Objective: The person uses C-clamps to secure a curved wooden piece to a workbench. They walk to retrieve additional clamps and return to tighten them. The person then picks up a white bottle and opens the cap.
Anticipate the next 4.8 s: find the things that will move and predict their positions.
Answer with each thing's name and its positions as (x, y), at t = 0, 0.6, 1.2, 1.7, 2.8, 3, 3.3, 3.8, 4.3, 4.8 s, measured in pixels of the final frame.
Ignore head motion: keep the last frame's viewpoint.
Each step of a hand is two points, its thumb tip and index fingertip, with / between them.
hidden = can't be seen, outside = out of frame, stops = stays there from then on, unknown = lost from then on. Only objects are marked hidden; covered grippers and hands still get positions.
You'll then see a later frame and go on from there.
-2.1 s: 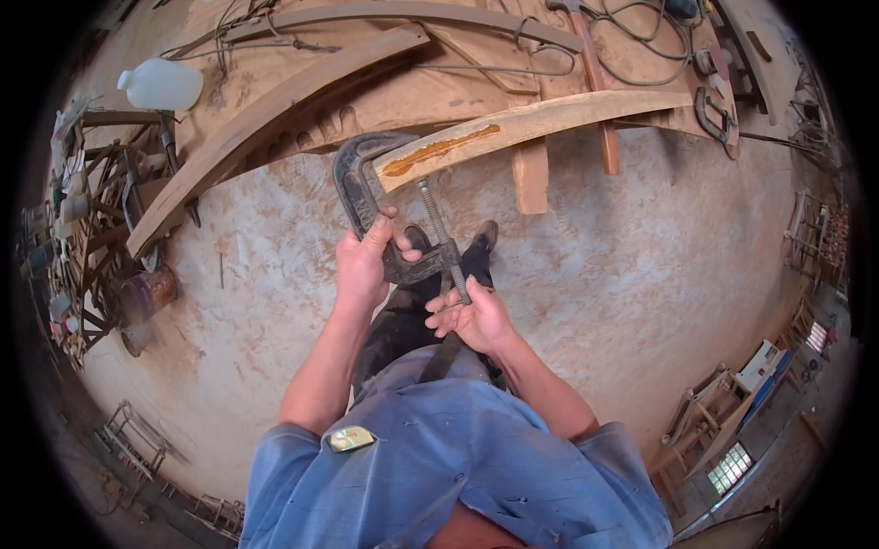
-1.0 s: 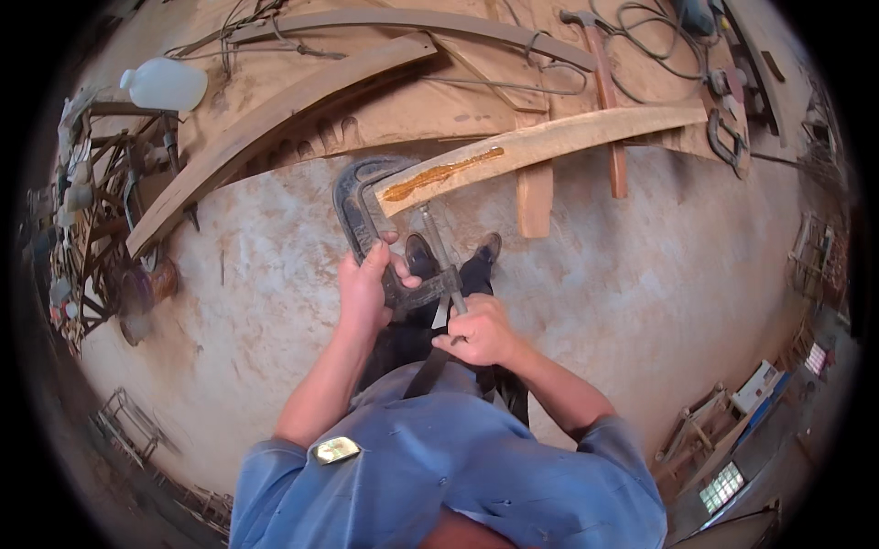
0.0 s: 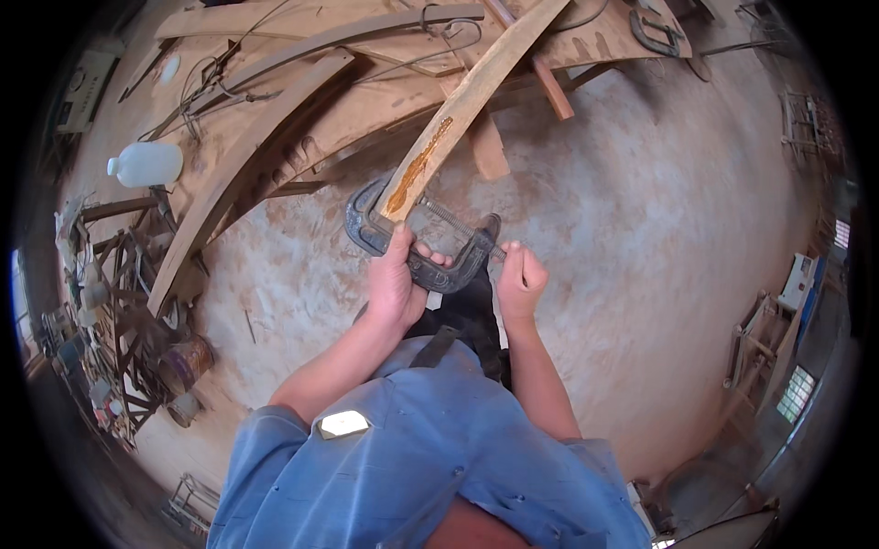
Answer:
curved wooden piece with pale edge: (470, 99) (467, 108) (474, 101) (482, 99) (487, 70) (482, 74) (483, 83) (497, 71) (504, 60) (501, 54)
dark metal C-clamp: (405, 254) (393, 250) (420, 251) (414, 250) (406, 193) (410, 182) (412, 193) (413, 171) (423, 141) (461, 118)
left hand: (402, 226)/(415, 239) (419, 231)/(422, 239) (420, 236)/(423, 240) (431, 239)/(435, 246) (423, 232)/(424, 239) (411, 229)/(406, 231) (422, 227)/(410, 226) (431, 202)/(423, 192) (424, 208)/(410, 190) (394, 245)/(360, 239)
right hand: (511, 244)/(504, 247) (513, 234)/(501, 250) (504, 230)/(498, 246) (520, 239)/(519, 251) (558, 200)/(549, 210) (588, 184)/(577, 193) (599, 181)/(588, 191) (597, 188)/(587, 197) (628, 162)/(621, 169) (650, 68)/(653, 49)

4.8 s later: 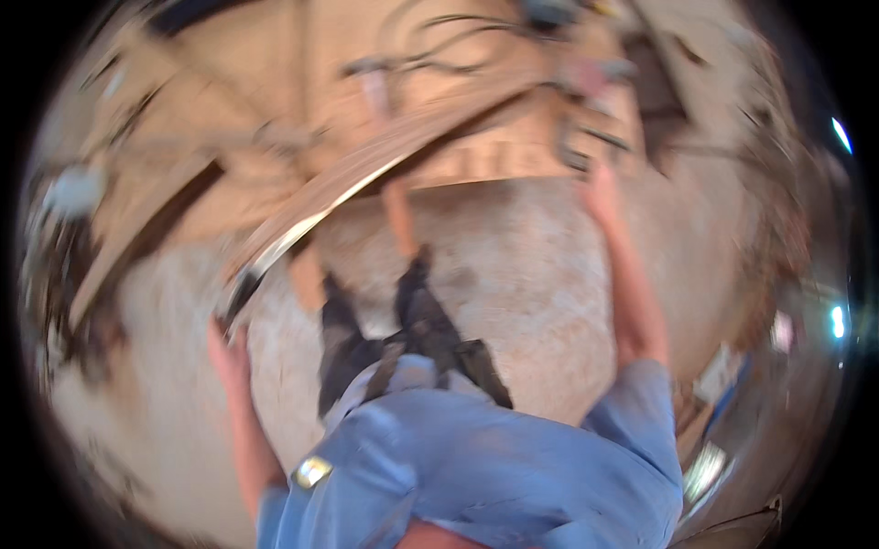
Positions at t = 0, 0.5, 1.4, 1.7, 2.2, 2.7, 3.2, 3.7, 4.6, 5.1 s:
curved wooden piece with pale edge: (374, 161) (352, 176) stops
dark metal C-clamp: (239, 298) (253, 279) stops
dark metal C-clamp: (577, 148) (585, 157) (265, 347) (251, 332) (250, 328) (246, 331) (245, 330) (246, 322) (242, 314) (240, 313)
left hand: (243, 328)/(219, 315) (320, 362)/(300, 355) (322, 348)/(310, 325) (287, 343)/(282, 323) (290, 339)/(283, 319) (286, 339)/(278, 320) (284, 336)/(275, 317) (281, 332)/(275, 312) (277, 327)/(270, 307) (275, 325)/(267, 304)
right hand: (577, 183)/(591, 162) (601, 176)/(599, 156) (339, 337)/(332, 309) (359, 352)/(351, 339) (358, 371)/(373, 383) (388, 327)/(368, 329) (390, 330)/(369, 314) (382, 327)/(364, 314) (357, 348)/(339, 343) (352, 350)/(334, 343)

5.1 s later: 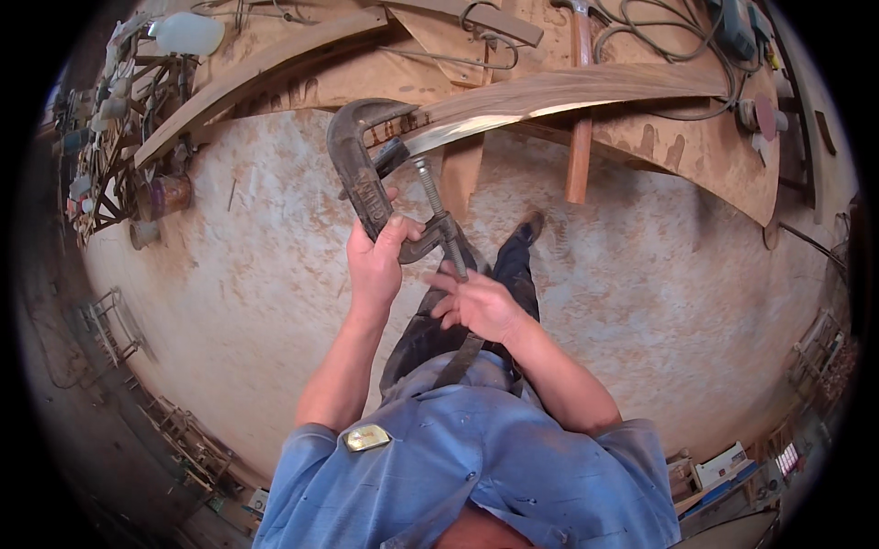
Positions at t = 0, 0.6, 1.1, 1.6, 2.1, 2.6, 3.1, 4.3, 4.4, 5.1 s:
curved wooden piece with pale edge: (545, 93) (545, 93) (545, 93) (545, 93) (545, 93) (545, 93) (545, 93) (532, 90) (529, 88) (526, 83)
right hand: (466, 280)/(445, 267) (475, 275)/(455, 257) (463, 316)/(457, 278) (470, 273)/(471, 259) (498, 293)/(470, 280) (449, 289)/(433, 282) (464, 270)/(445, 285) (449, 280)/(466, 260) (450, 281)/(462, 263) (470, 253)/(462, 250)

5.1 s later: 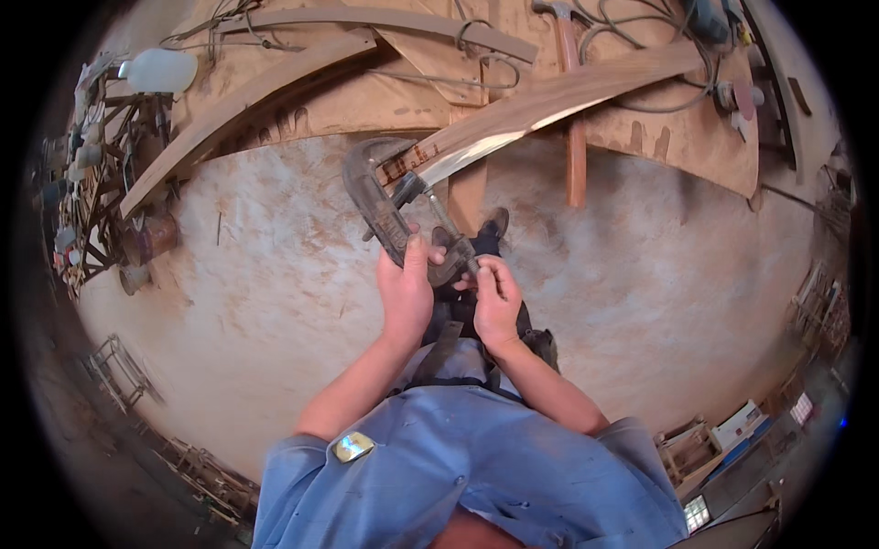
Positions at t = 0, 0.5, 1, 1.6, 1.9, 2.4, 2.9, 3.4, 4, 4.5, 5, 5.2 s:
curved wooden piece with pale edge: (538, 106) (534, 104) (535, 100) (535, 99) (534, 100) (546, 93) (545, 97) (495, 126) (491, 329) (533, 397) (580, 419) (611, 438)
dark metal C-clamp: (405, 191) (416, 188) (415, 190) (421, 202) (428, 201) (412, 189) (400, 200) (331, 231) (307, 391) (419, 435) (577, 444) (639, 446)
dark metal C-clamp: (385, 220) (408, 219) (405, 221) (419, 236) (423, 241) (401, 226) (379, 227) (312, 272) (269, 315) (360, 381) (552, 403) (647, 428)
left hand: (417, 234)/(417, 226) (443, 236)/(442, 235) (438, 237)/(438, 236) (449, 243)/(450, 239) (451, 247)/(451, 240) (435, 237)/(435, 233) (408, 228)/(412, 221) (285, 253)/(320, 246) (233, 308)/(245, 309) (351, 400)/(358, 407) (556, 417)/(544, 421) (640, 442)/(635, 442)
right hand: (483, 264)/(474, 261) (509, 254)/(486, 262) (517, 255)/(497, 265) (504, 261)/(492, 276) (497, 269)/(489, 278) (498, 263)/(488, 278) (604, 125)/(611, 76) (596, 111)/(581, 67) (575, 343)/(582, 306) (538, 410)/(559, 391) (577, 440)/(600, 428) (598, 450)/(620, 442)

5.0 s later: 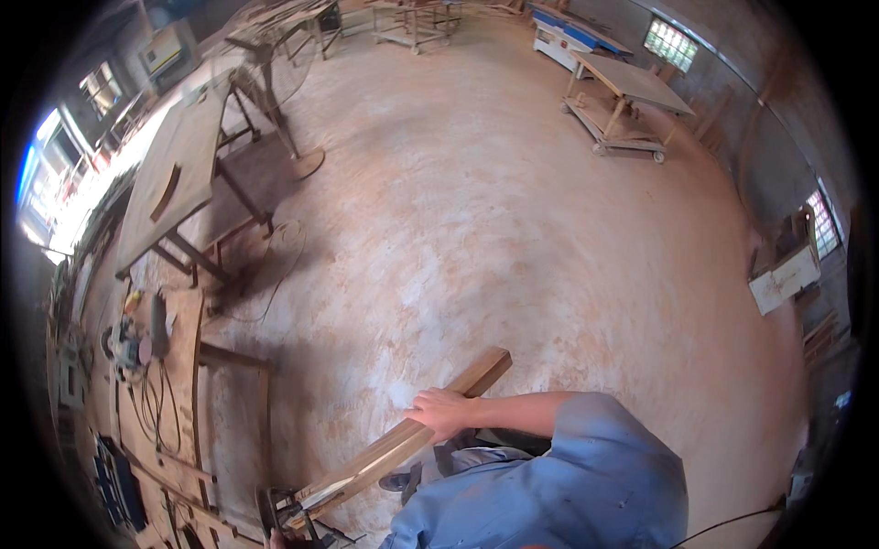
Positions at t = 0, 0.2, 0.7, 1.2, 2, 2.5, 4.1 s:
curved wooden piece with pale edge: (398, 443) (433, 388) (484, 278) (513, 180) (547, 104) (581, 77) (617, 82)
dark metal C-clamp: (291, 513) (308, 438) (361, 267) (434, 139) (493, 73) (543, 46) (591, 59)
dark metal C-clamp: (271, 522) (279, 441) (342, 260) (431, 121) (491, 63) (555, 40) (595, 58)
left hand: (269, 525)/(284, 529) (285, 452)/(292, 452) (344, 257)/(344, 261) (433, 119)/(433, 121) (494, 60)/(494, 62) (555, 37)/(555, 39) (588, 47)/(590, 47)
right hand: (431, 439)/(408, 416) (464, 393)/(449, 361) (506, 288)/(504, 261) (531, 202)/(537, 187) (560, 113)/(564, 110) (591, 96)/(598, 94) (610, 84)/(611, 85)

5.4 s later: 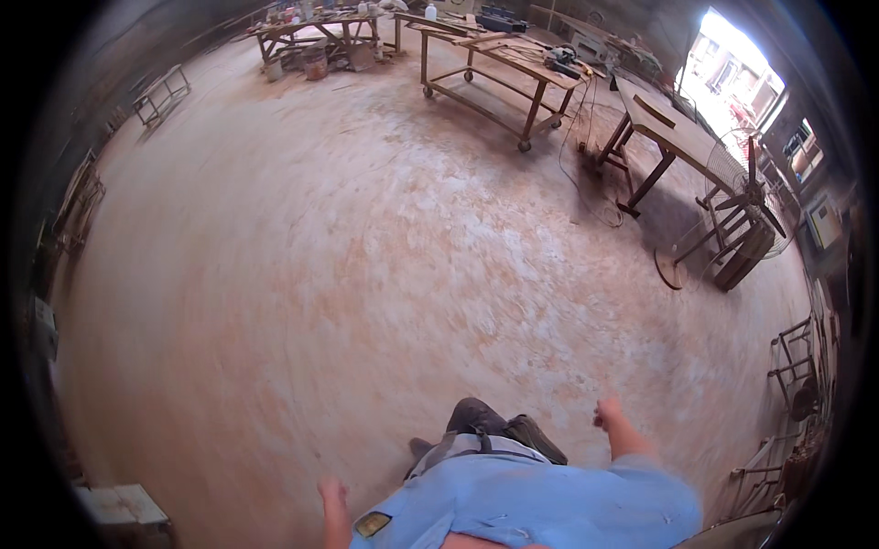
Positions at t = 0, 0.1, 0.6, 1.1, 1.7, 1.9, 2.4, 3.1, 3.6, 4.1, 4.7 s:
left hand: (333, 475)/(335, 475) (328, 408)/(330, 408) (338, 318)/(340, 323) (334, 202)/(335, 205) (353, 125)/(352, 132) (352, 125)/(351, 129) (359, 56)/(357, 60) (394, 21)/(394, 25) (406, 25)/(408, 28) (404, 21)/(404, 25) (400, 19)/(399, 20)
right hand: (596, 401)/(595, 405) (578, 420)/(576, 425) (508, 259)/(505, 264) (490, 215)/(488, 217) (467, 115)/(468, 121) (461, 88)/(460, 92) (437, 87)/(434, 88) (440, 73)/(437, 73) (406, 68)/(401, 70) (404, 75)/(400, 76) (407, 77)/(403, 78)

